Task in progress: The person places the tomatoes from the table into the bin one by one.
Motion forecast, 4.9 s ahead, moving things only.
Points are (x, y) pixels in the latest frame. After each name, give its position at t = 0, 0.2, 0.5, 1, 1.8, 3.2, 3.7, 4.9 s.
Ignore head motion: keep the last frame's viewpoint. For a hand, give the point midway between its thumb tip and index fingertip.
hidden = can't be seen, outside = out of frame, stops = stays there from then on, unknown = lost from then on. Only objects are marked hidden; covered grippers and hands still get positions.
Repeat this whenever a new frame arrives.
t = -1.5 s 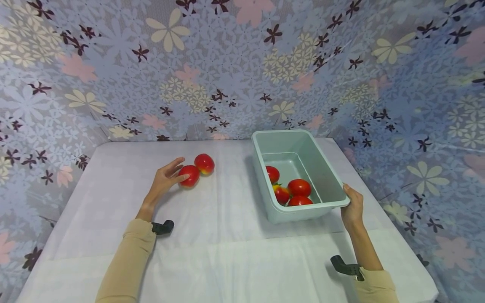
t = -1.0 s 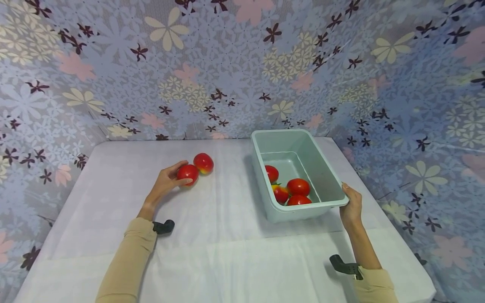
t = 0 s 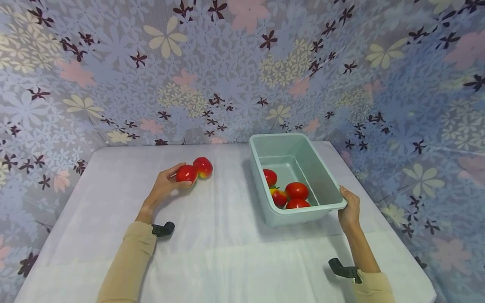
red and yellow tomato: (186, 175) (189, 171) (191, 168) (201, 167) (226, 159) (268, 154) (280, 157) (274, 189)
left hand: (195, 172) (197, 168) (200, 166) (209, 165) (234, 157) (274, 153) (287, 156) (277, 156)

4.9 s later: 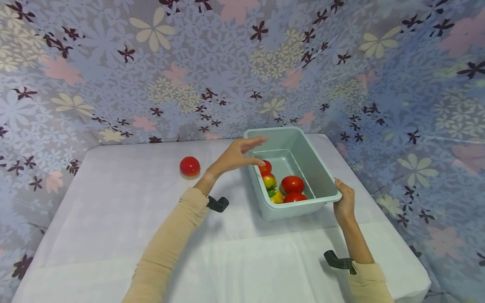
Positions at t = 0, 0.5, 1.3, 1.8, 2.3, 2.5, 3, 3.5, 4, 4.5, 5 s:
red and yellow tomato: (189, 167) (189, 167) (189, 167) (189, 167) (189, 167) (189, 167) (189, 167) (188, 165) (184, 160) stops
left hand: (271, 151) (254, 148) (234, 149) (218, 152) (209, 153) (205, 152) (199, 153) (198, 158) (194, 161) stops

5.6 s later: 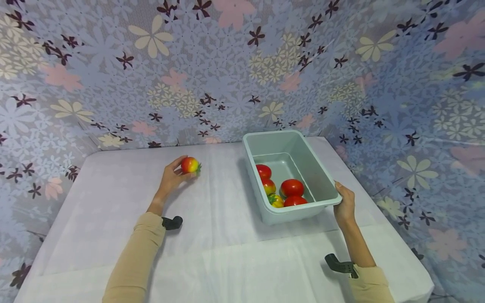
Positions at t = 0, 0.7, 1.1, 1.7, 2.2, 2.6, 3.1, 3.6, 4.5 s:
red and yellow tomato: (190, 166) (209, 149) (221, 142) (233, 139) (247, 138) (258, 139) (270, 145) (279, 150) (288, 170)
left hand: (197, 164) (216, 147) (227, 140) (240, 138) (254, 138) (265, 139) (277, 145) (286, 149) (280, 142)

